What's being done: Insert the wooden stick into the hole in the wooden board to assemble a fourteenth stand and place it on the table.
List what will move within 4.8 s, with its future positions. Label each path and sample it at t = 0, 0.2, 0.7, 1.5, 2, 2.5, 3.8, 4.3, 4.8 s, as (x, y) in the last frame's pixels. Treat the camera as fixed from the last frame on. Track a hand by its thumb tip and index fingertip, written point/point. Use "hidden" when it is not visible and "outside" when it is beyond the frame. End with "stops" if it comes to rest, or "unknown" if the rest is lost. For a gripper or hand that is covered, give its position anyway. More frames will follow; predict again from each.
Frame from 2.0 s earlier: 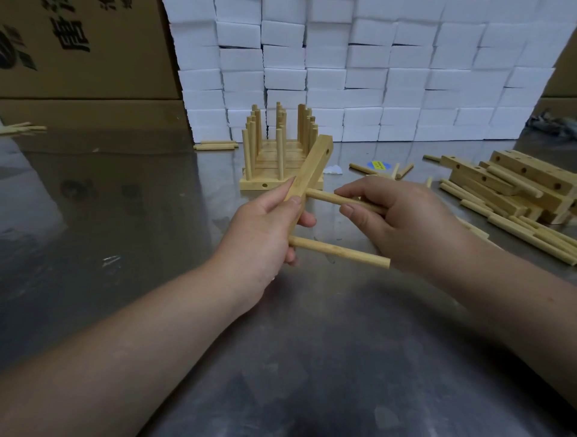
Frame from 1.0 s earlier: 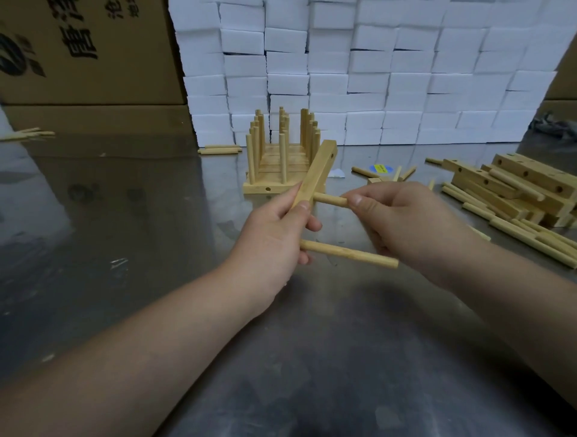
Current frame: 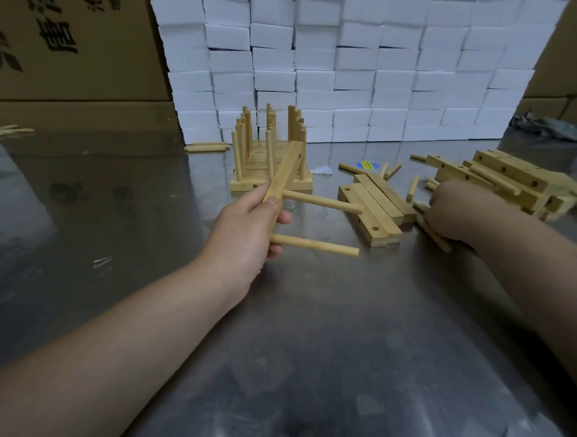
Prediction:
wooden board with holes and one fitted peg: (279, 189) (279, 188) (289, 195) (294, 223) (293, 226) (291, 225) (273, 210) (287, 217) (306, 198)
round wooden stick: (323, 202) (323, 201) (334, 215) (349, 231) (348, 237) (349, 231) (318, 171) (306, 169) (304, 150)
round wooden stick: hidden hidden (355, 166) (344, 180) (351, 188) (348, 187) (357, 130) (367, 149) (355, 143)
left hand: (270, 193)/(276, 174) (269, 193)/(276, 173) (277, 202)/(292, 178) (298, 203)/(307, 165) (300, 204)/(311, 169) (301, 204)/(315, 171) (278, 195)/(304, 197) (270, 198)/(298, 214) (265, 202)/(260, 183)
right hand: (442, 215)/(444, 220) (448, 212)/(448, 218) (365, 165)/(355, 154) (346, 176)/(346, 184) (338, 192)/(343, 193) (343, 189)/(339, 187) (344, 184)/(336, 158) (331, 214)/(326, 192) (343, 190)/(351, 170)

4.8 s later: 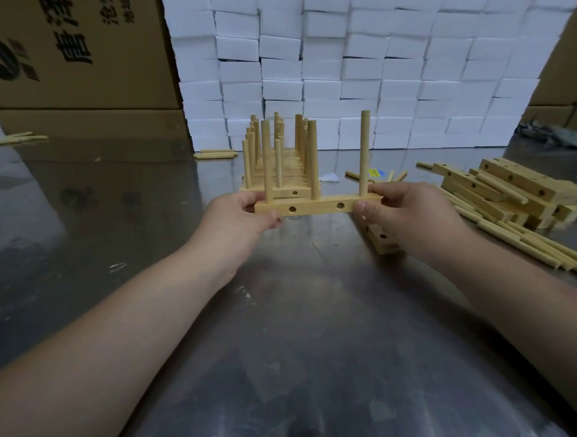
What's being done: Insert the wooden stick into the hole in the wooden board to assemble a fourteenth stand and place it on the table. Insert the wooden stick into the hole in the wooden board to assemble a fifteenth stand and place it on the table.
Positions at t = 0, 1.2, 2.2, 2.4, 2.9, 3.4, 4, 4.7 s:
wooden board with holes and one fitted peg: (316, 205) (300, 233) (291, 200) (287, 196) (279, 197) stops
round wooden stick: (314, 159) (297, 198) (284, 172) (280, 167) stops
round wooden stick: (364, 153) (341, 197) (318, 168) (313, 164) stops
wooden board with holes: (378, 234) (378, 234) (378, 234) (378, 234) (378, 234) (367, 215) (352, 220) (345, 219)
left hand: (275, 210)/(270, 191) (267, 226)/(261, 224) (257, 196)/(240, 201) (254, 193)/(237, 201) (250, 187)/(229, 181) (382, 239)/(378, 213) (362, 231)/(333, 211) (334, 223)/(324, 227)
right hand: (352, 198)/(360, 179) (334, 229)/(331, 214) (334, 228)/(332, 208) (333, 228)/(332, 208) (336, 223)/(334, 206) (424, 208)/(415, 193) (442, 215)/(436, 204) (445, 215)/(439, 209)

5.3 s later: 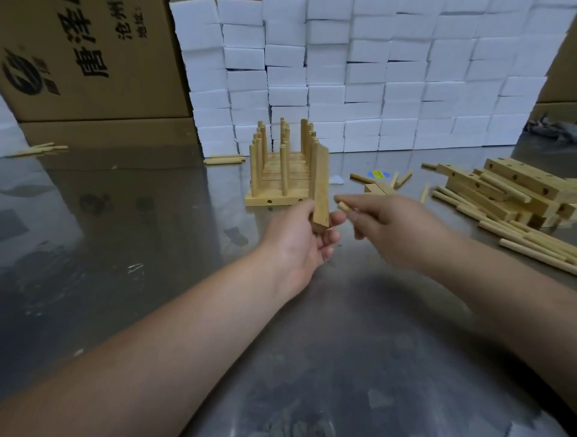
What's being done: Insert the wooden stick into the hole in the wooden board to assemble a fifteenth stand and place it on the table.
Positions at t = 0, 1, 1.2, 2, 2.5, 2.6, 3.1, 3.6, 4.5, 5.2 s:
wooden board with holes: (320, 187) (288, 186) (298, 193) (307, 191) (315, 191) (315, 191) (320, 177) (316, 176) (292, 184) (304, 179)
round wooden stick: (346, 209) (328, 220) (330, 223) (338, 231) (340, 236) (340, 236) (324, 231) (331, 231) (355, 220) (330, 231)
left hand: (319, 203)/(340, 203) (310, 199)/(315, 200) (285, 187)/(318, 202) (299, 196)/(315, 208) (306, 199)/(321, 215) (307, 199)/(322, 213) (310, 196)/(326, 209) (305, 195)/(323, 204) (285, 192)/(306, 200) (295, 195)/(312, 206)
right hand: (344, 206)/(324, 203) (331, 217)/(326, 223) (336, 221)/(327, 225) (325, 230)/(328, 236) (319, 241)/(319, 238) (322, 241)/(314, 234) (321, 222)/(328, 251) (324, 207)/(335, 246) (334, 192)/(335, 207) (321, 236)/(311, 225)

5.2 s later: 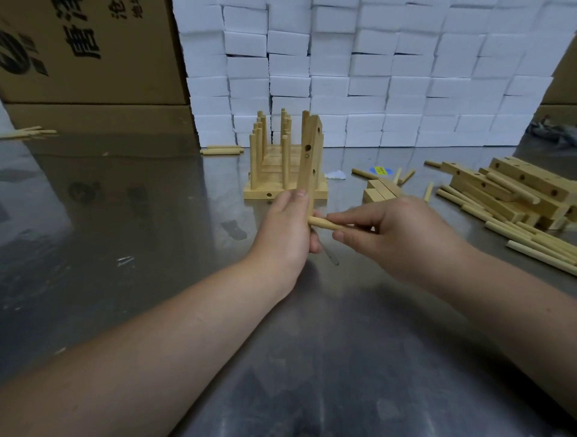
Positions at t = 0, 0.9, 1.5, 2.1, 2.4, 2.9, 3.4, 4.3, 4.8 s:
wooden board with holes: (309, 171) (323, 164) (287, 172) (304, 174) (304, 175) (308, 177) (324, 190) stops
round wooden stick: (338, 227) (330, 227) (332, 213) (341, 228) (340, 229) (342, 233) (345, 250) (353, 253) (355, 250)
round wooden stick: hidden hidden hidden hidden hidden (428, 164) (348, 204) (354, 202) (354, 202)
left hand: (299, 188)/(317, 201) (309, 186)/(326, 203) (280, 186)/(297, 197) (294, 191)/(311, 199) (295, 190)/(311, 200) (298, 191)/(310, 175) (307, 201)/(333, 199) (311, 198)/(335, 174) (316, 191)/(332, 172)
right hand: (326, 232)/(317, 220) (326, 222)/(317, 226) (450, 179)/(437, 168) (450, 220)/(428, 202) (459, 222)/(461, 230) (435, 158)/(421, 153) (352, 200)/(351, 202) (357, 197)/(354, 200) (350, 204)/(345, 201)

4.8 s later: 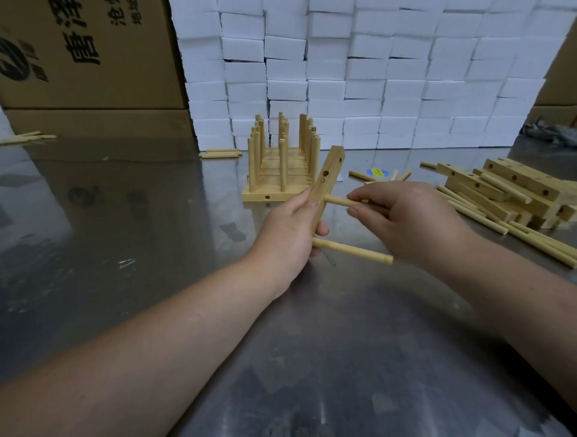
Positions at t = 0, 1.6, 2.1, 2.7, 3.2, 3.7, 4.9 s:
wooden board with holes: (322, 194) (322, 191) (353, 160) (336, 187) (315, 192) (304, 205) (291, 220)
round wooden stick: (352, 250) (337, 241) (370, 211) (365, 243) (341, 253) (321, 277) (332, 279)
round wooden stick: (350, 204) (346, 198) (378, 168) (360, 192) (343, 200) (351, 232) (347, 216)
round wooden stick: hidden hidden hidden (433, 310) (302, 155) (325, 179) (353, 173)
right hand: (346, 205)/(342, 202) (350, 195)/(348, 215) (385, 159)/(378, 180) (368, 182)/(362, 190) (352, 190)/(342, 200) (381, 152)/(375, 135) (384, 168)/(388, 168)

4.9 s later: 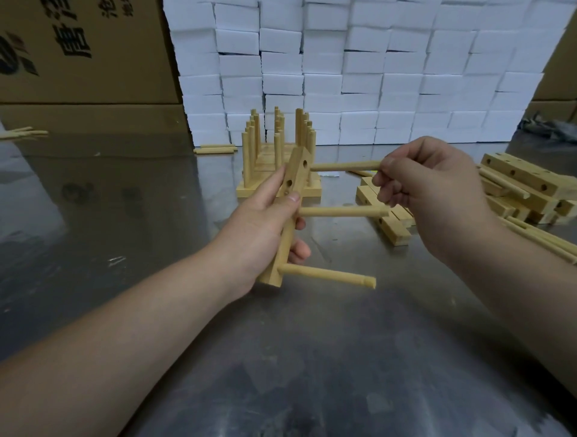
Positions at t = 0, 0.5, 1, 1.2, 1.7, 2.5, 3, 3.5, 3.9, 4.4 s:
wooden board with holes: (286, 216) (284, 228) (281, 228) (279, 229) (276, 228) (285, 238) (287, 240) (269, 237) (281, 239) (303, 217)
round wooden stick: (327, 276) (339, 281) (334, 281) (331, 283) (324, 286) (329, 308) (328, 313) (300, 253) (231, 209) (254, 180)
round wooden stick: (343, 212) (345, 217) (341, 218) (340, 219) (336, 222) (347, 244) (347, 250) (320, 203) (303, 185) (301, 173)
round wooden stick: (348, 167) (340, 173) (336, 180) (336, 183) (335, 179) (338, 191) (336, 194) (327, 175) (354, 174) (349, 172)
left hand: (299, 192)/(296, 154) (297, 204)/(293, 155) (297, 208)/(296, 155) (293, 205)/(294, 157) (288, 202)/(291, 155) (305, 194)/(304, 156) (308, 195)/(303, 152) (284, 190)/(296, 199) (302, 213)/(329, 230) (250, 203)/(263, 206)
right hand: (381, 162)/(384, 162) (371, 176)/(375, 177) (362, 183)/(369, 189) (363, 188)/(368, 191) (356, 181)/(339, 164) (345, 188)/(343, 195) (343, 185)/(341, 202) (376, 170)/(350, 163) (316, 229)/(315, 213) (338, 213)/(344, 222)

